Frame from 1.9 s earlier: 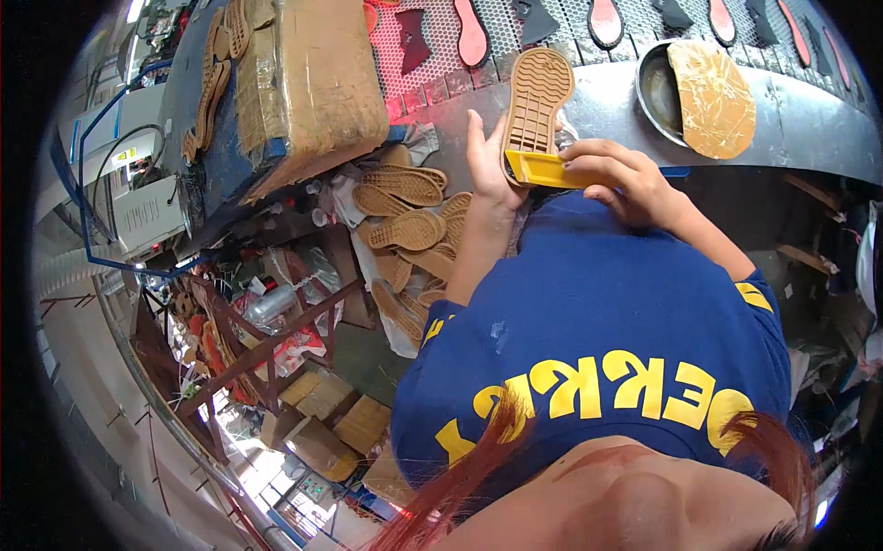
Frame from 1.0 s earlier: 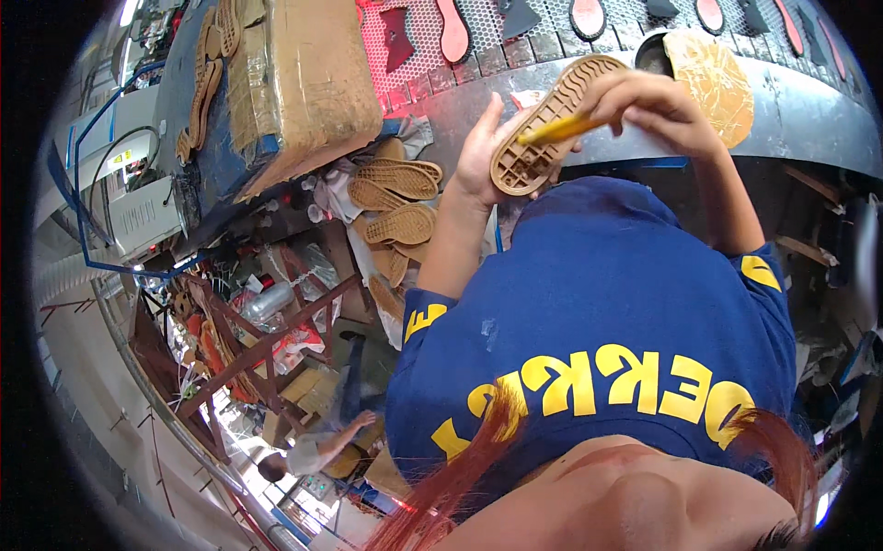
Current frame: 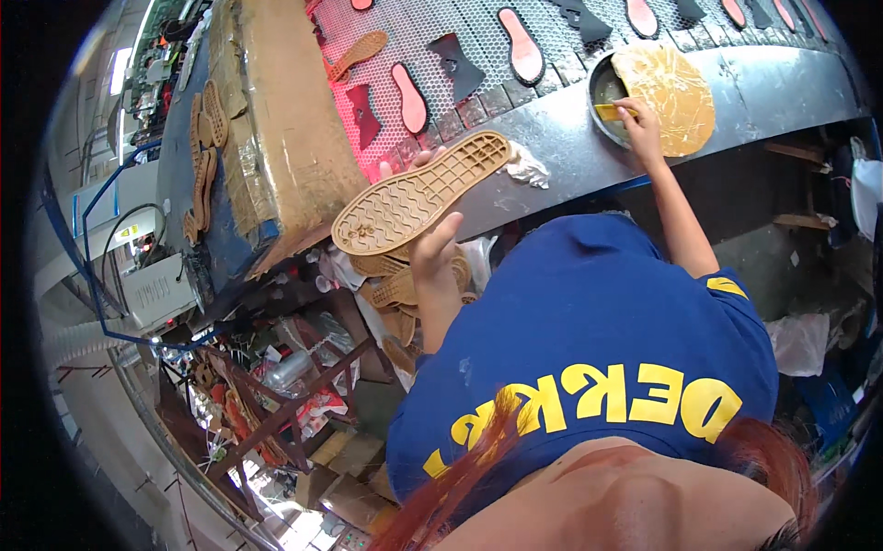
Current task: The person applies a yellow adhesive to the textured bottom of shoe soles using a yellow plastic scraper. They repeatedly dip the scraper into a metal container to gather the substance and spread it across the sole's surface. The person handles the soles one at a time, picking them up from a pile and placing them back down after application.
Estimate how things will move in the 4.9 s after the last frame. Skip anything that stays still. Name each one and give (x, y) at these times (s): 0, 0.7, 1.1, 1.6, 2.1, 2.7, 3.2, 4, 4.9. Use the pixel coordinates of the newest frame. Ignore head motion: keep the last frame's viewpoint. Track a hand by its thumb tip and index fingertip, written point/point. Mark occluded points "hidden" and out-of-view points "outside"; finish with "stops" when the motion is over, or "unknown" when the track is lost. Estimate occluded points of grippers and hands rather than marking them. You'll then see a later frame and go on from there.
yellow plastic scraper: (611, 109) (513, 135) (474, 193) (479, 170) (447, 219) (455, 225) (458, 215) (488, 95) (474, 198)
tan rubber shoe sole: (419, 194) (422, 213) (423, 211) (428, 211) (442, 191) (477, 185) (492, 176) (447, 176) (461, 183)
left hand: (456, 217)/(386, 160) (472, 233)/(393, 184) (480, 211)/(455, 150) (478, 213)/(444, 159) (441, 176)/(426, 145) (479, 187)/(481, 140) (506, 185)/(511, 133) (382, 156)/(448, 107) (408, 141)/(461, 110)
right hand: (620, 109)/(616, 102) (539, 164)/(532, 135) (509, 237)/(499, 191) (505, 216)/(502, 174) (485, 278)/(473, 223) (495, 279)/(480, 237) (516, 257)/(497, 226) (515, 103)/(501, 83) (509, 197)/(488, 201)

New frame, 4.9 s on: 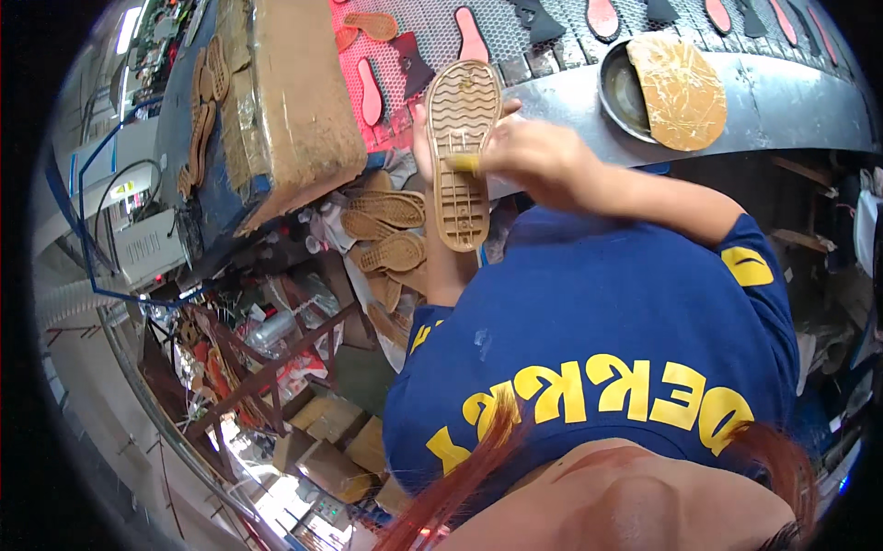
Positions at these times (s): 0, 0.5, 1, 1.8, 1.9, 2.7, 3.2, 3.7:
yellow plastic scraper: (472, 163) (472, 193) (520, 64) (593, 77) (578, 65) (587, 71) (643, 97) (630, 96)
tan rubber shoe sole: (461, 149) (466, 166) (465, 115) (361, 16) stops
tan rubber shoe sole: hidden hidden hidden hidden hidden (364, 266) (435, 142) (455, 101)
left hand: (410, 102)/(469, 76) (418, 125)/(477, 98) (430, 80)/(477, 60) (420, 157)/(402, 153) (401, 186)/(373, 192) (362, 269)/(343, 274) (404, 137)/(395, 126) (472, 127)/(473, 123)
right hand: (509, 165)/(486, 167) (512, 184)/(490, 182) (541, 61)/(535, 55) (607, 70)/(604, 59) (591, 58)/(585, 49) (596, 64)/(591, 57) (648, 100)/(647, 93) (635, 100)/(635, 92)

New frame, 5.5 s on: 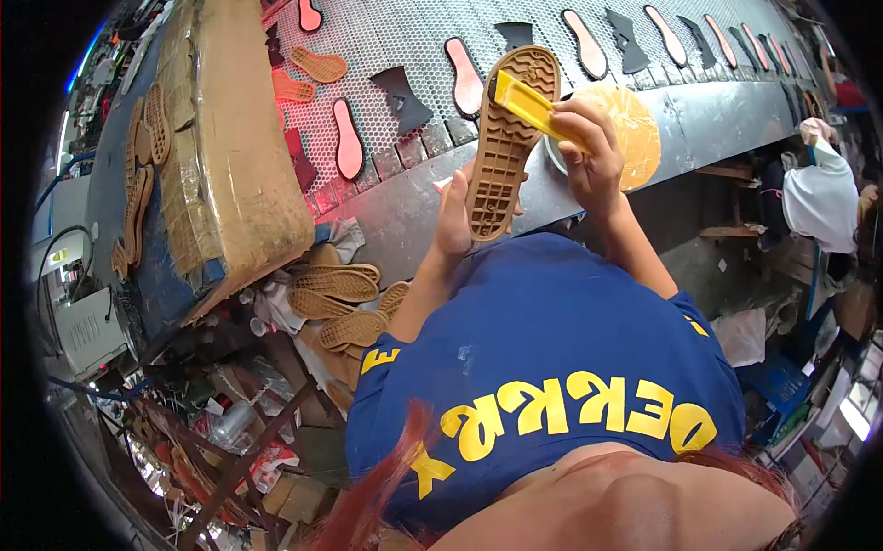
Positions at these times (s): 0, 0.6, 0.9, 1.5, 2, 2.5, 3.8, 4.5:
yellow plastic scraper: (533, 107) (505, 173) (512, 182) (508, 211) (513, 216) (608, 118) (555, 135) (544, 131)
tan rubber shoe sole: (508, 141) (491, 136) (486, 143) (489, 153) (517, 174) (500, 151) (445, 179) (447, 188)
left hand: (449, 166)/(506, 149) (429, 146)/(491, 137) (431, 149)/(487, 138) (416, 155)/(495, 144) (430, 148)/(515, 162) (449, 157)/(500, 151) (490, 192)/(447, 138) (489, 199)/(455, 143)
right hand: (555, 138)/(559, 114) (528, 204)/(529, 176) (533, 209)/(533, 183) (536, 232)/(531, 209) (557, 216)/(536, 207) (631, 126)/(624, 117) (567, 157)/(572, 143) (555, 152)/(562, 139)

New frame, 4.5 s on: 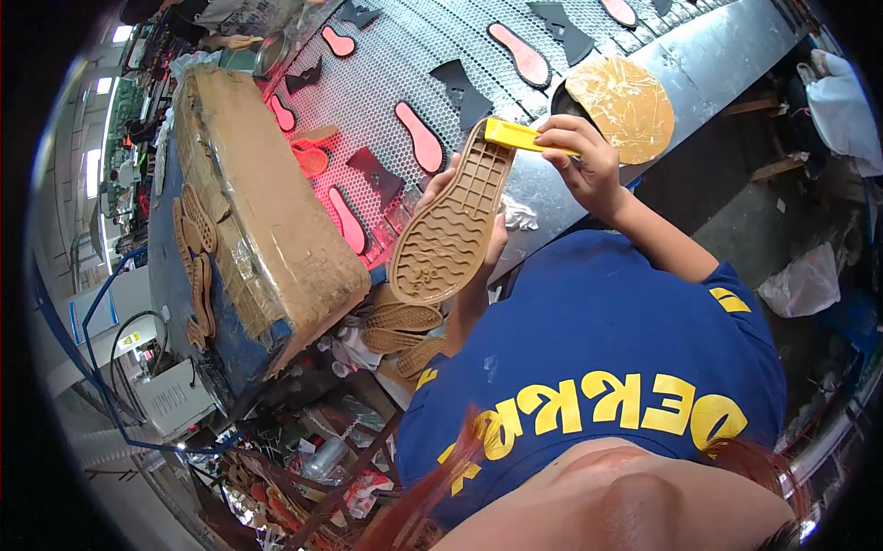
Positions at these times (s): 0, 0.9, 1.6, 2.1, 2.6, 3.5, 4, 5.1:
yellow plastic scraper: (524, 138) (482, 213) (465, 230) (467, 232) (497, 194) (471, 173) (465, 247) (591, 132)
tan rubber shoe sole: (455, 218) (471, 199) (486, 185) (497, 191) (467, 180) (470, 206) (458, 205) hidden
left hand: (498, 216)/(449, 176) (464, 185)/(448, 159) (524, 178)/(478, 144) (525, 220)/(508, 164) (495, 201)/(476, 148) (410, 180)/(475, 144) (409, 178)/(459, 147) (286, 459)/(283, 448)
right hand: (542, 154)/(545, 140) (514, 261)/(507, 221) (499, 276)/(495, 242) (506, 268)/(500, 245) (530, 209)/(547, 188) (498, 172)/(492, 166) (490, 238)/(483, 236) (604, 126)/(607, 118)

